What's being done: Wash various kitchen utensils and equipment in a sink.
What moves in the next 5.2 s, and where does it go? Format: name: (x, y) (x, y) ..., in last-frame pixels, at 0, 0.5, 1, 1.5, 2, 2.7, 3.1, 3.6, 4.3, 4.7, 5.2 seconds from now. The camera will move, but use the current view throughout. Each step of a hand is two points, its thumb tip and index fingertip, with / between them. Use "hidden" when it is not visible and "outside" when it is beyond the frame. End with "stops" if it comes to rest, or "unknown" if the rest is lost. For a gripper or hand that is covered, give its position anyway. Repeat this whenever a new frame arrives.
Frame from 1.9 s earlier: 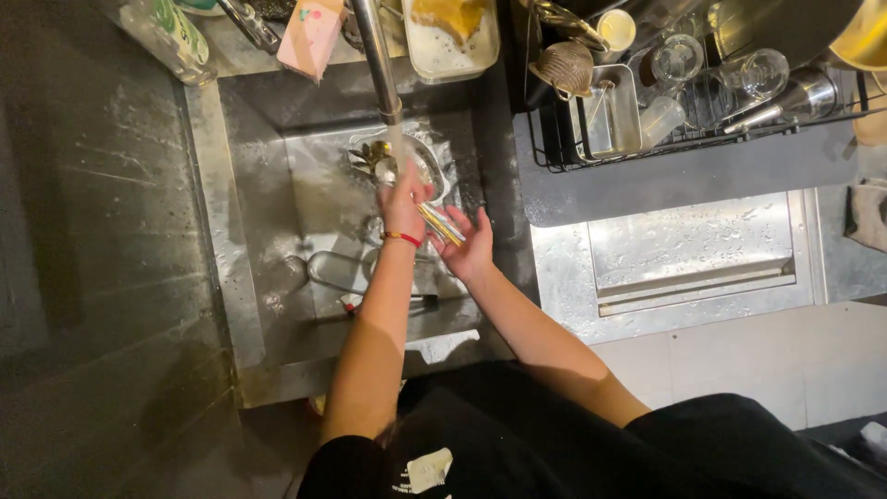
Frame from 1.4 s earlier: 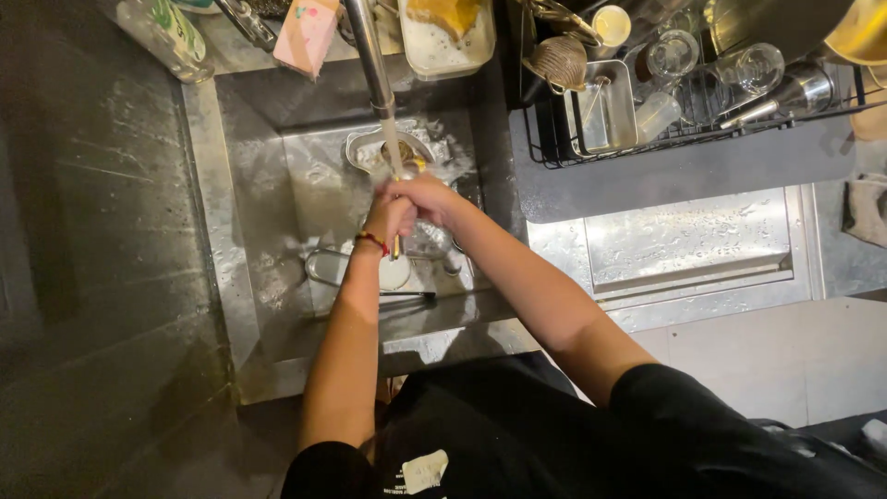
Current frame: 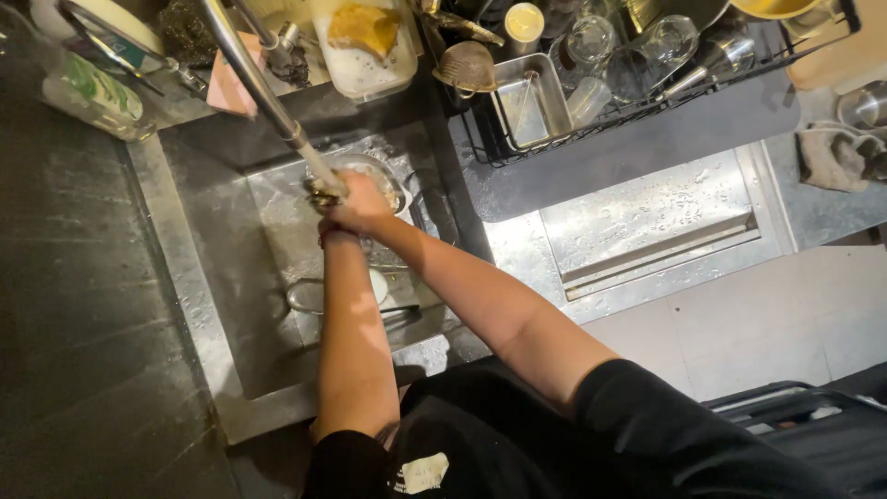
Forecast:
bunch of gold and silver spoons: (330, 198) (341, 191) (350, 199) (402, 231) (471, 294) outside outside hidden hidden hidden hidden
small cup of milky liquid: (374, 287) (374, 287) (374, 287) (374, 287) (374, 287) (374, 287) (374, 287) (374, 287) (336, 289) (318, 290) (294, 261)
left hand: (348, 181)/(355, 175) (338, 209)/(350, 184) (392, 206)/(399, 197) (426, 250)/(415, 261) (386, 198)/(389, 201) (341, 288)/(350, 295) (339, 303)/(349, 308) (317, 296)/(318, 298) (399, 294)/(360, 271) (366, 293)/(337, 266) (335, 258)/(310, 230)
right hand: (319, 220)/(329, 190) (338, 211)/(350, 185) (354, 213)/(355, 204) (394, 254)/(394, 237) (462, 299)/(469, 292) outside (445, 2)/outside (649, 17)/(621, 3) (378, 237)/(375, 237) (363, 181)/(374, 206) (388, 227)/(378, 237)

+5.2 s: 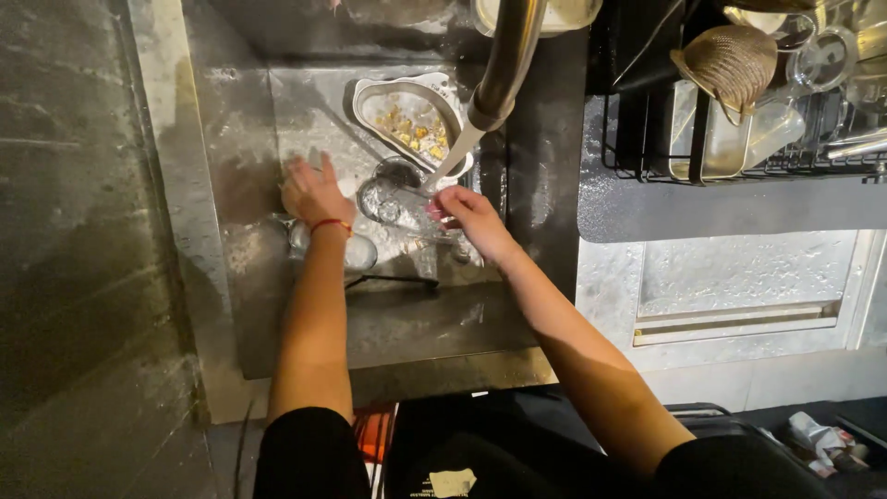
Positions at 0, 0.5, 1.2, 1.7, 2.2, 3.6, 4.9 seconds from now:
yellow sponge: hidden hidden hidden hidden hidden outside (438, 256)
dark oval metal tray: (405, 208) (405, 208) (421, 209) (406, 220) (407, 169) (420, 129) (412, 226)
left hand: (348, 198)/(324, 155) (407, 233)/(411, 226) (403, 218)/(401, 207) (386, 235)/(382, 229) (408, 194)/(396, 177) (373, 126)/(446, 102) (397, 221)/(421, 203)
right hand: (448, 193)/(427, 200) (544, 200)/(534, 236) (451, 209)/(445, 212) (427, 256)/(440, 198) (422, 219)/(449, 173) outside (440, 233)/(429, 221)

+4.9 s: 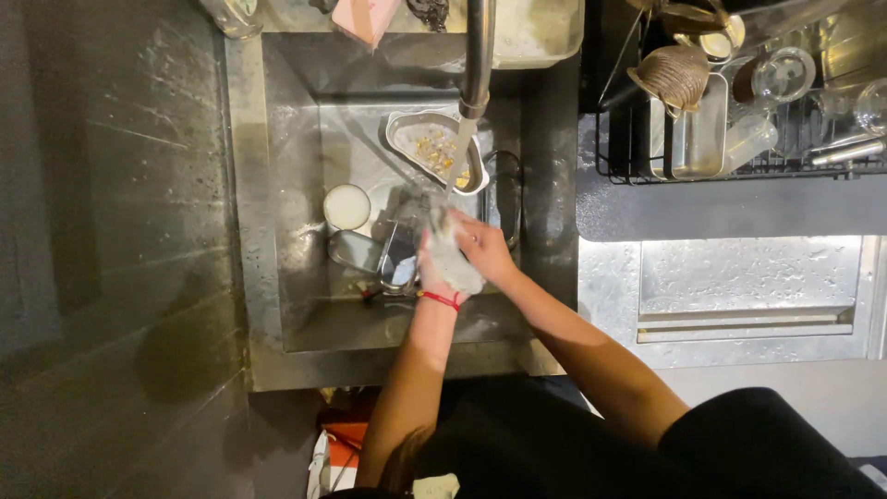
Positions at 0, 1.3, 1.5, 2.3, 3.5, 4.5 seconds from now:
yellow sponge: (452, 252) outside hidden hidden outside outside
dark oval metal tray: (432, 233) (414, 135) (444, 147) (423, 134) (547, 300) outside
dark oval metal tray: (399, 258) (399, 258) (399, 258) hidden (412, 235) (550, 178)
left hand: (419, 229)/(441, 214) (377, 139)/(439, 113) (405, 146)/(463, 124) (434, 169)/(394, 129) (405, 252)/(378, 230) (421, 173)/(462, 139)
right hand: (455, 235)/(445, 225) outside (475, 63)/(474, 51) (439, 153)/(452, 140) (566, 321)/(563, 310) outside

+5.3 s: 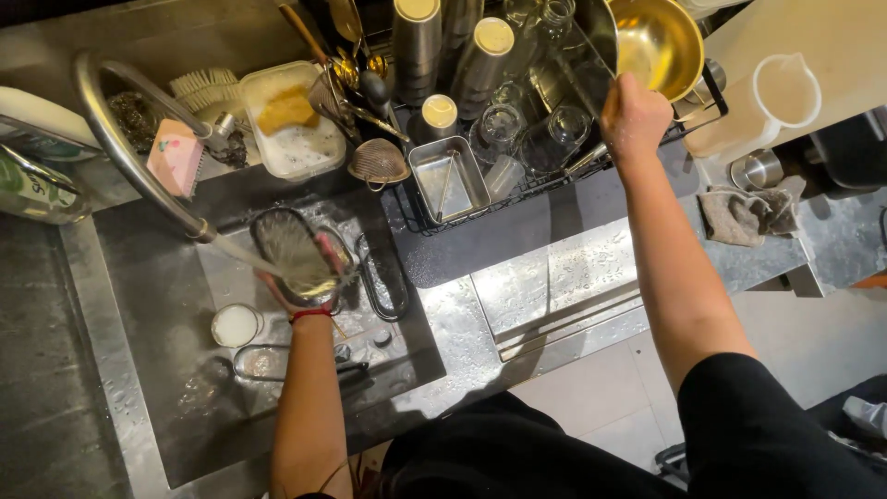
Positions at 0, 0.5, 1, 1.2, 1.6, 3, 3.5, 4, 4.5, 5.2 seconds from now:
yellow sponge: (286, 111) (286, 111) (293, 126) (297, 133) (246, 337) (277, 158) (266, 124) stops
dark oval metal tray: (589, 76) (540, 93) hidden hidden hidden hidden hidden hidden hidden hidden
dark oval metal tray: (294, 258) (282, 256) (252, 320) (247, 325) (276, 317) (259, 263) (267, 239) (245, 243) (270, 263) (247, 268)
left hand: (258, 273)/(306, 237) (245, 271)/(293, 227) (233, 319)/(279, 290) (216, 329)/(275, 297) (262, 330)/(281, 302) (236, 278)/(274, 241) (253, 241)/(275, 205) (289, 242)/(282, 235) (281, 275)/(266, 273) (243, 262)/(254, 253)
right hand: (615, 80)/(621, 94) (423, 229)/(420, 222) unknown

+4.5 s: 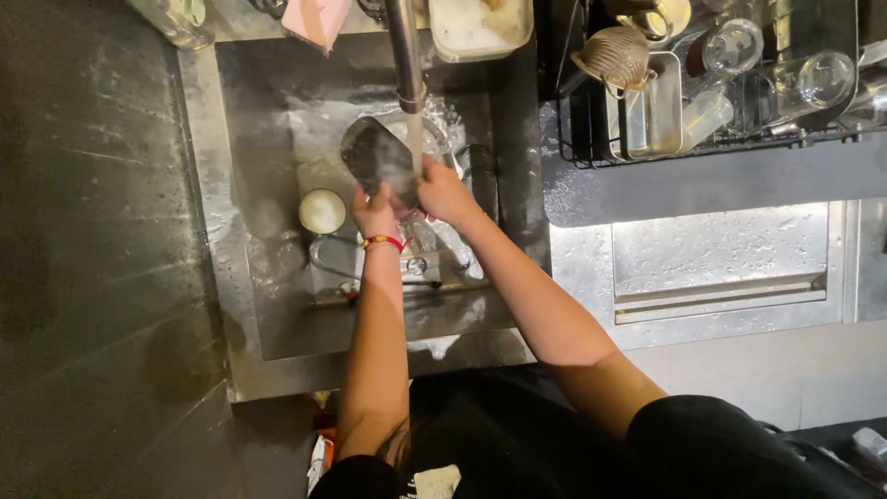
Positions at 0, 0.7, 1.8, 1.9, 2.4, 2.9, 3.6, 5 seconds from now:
dark oval metal tray: (384, 166) (363, 168) (744, 280) (845, 215) outside outside hidden hidden
dark oval metal tray: (480, 183) (480, 183) (441, 218) (430, 220) (440, 207) (413, 138) (382, 172) (414, 156)
dark oval metal tray: hidden hidden hidden hidden hidden hidden (403, 224) (342, 248)
left hand: (385, 182)/(366, 175) (355, 159)/(363, 152) (435, 232)/(423, 231) (436, 234)/(421, 240) (436, 200)/(421, 192) (418, 166)/(403, 149) (372, 201)/(356, 194) (334, 275)/(312, 286)
right hand: (410, 173)/(410, 169) (344, 174)/(357, 149) (773, 330)/(747, 308) (847, 294)/(830, 270) (868, 99)/(886, 71) (669, 268)/(675, 253) (414, 173)/(422, 163) (413, 176)/(384, 181)

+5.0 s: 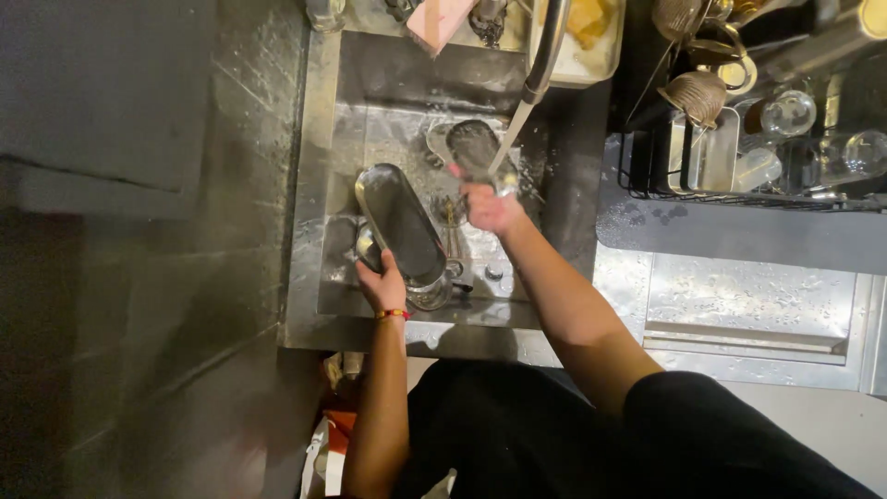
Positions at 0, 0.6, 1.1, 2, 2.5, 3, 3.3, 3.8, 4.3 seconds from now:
dark oval metal tray: (481, 157) (477, 214) (812, 257) outside hidden hidden hidden hidden hidden
dark oval metal tray: (399, 225) (407, 207) (455, 186) (463, 171) (464, 178) (448, 175) (484, 158) (468, 167) (501, 264)
dark oval metal tray: (423, 284) (428, 257) (457, 229) (469, 235) (463, 244) (405, 257) (375, 270) (381, 262) (385, 230)
left hand: (387, 247)/(364, 254) (404, 237)/(389, 236) (445, 204)/(422, 203) (448, 198)/(424, 196) (442, 194)/(418, 189) (392, 226)/(380, 228) (361, 263)/(351, 258) (376, 262)/(351, 245) (385, 229)/(384, 220)
right hand: (480, 172)/(454, 170) (488, 230)/(489, 230) outside (815, 335)/(849, 319) (513, 225)/(497, 229) (459, 177)/(459, 176) (482, 168)/(458, 167) (456, 158)/(427, 167) (501, 263)/(483, 264)

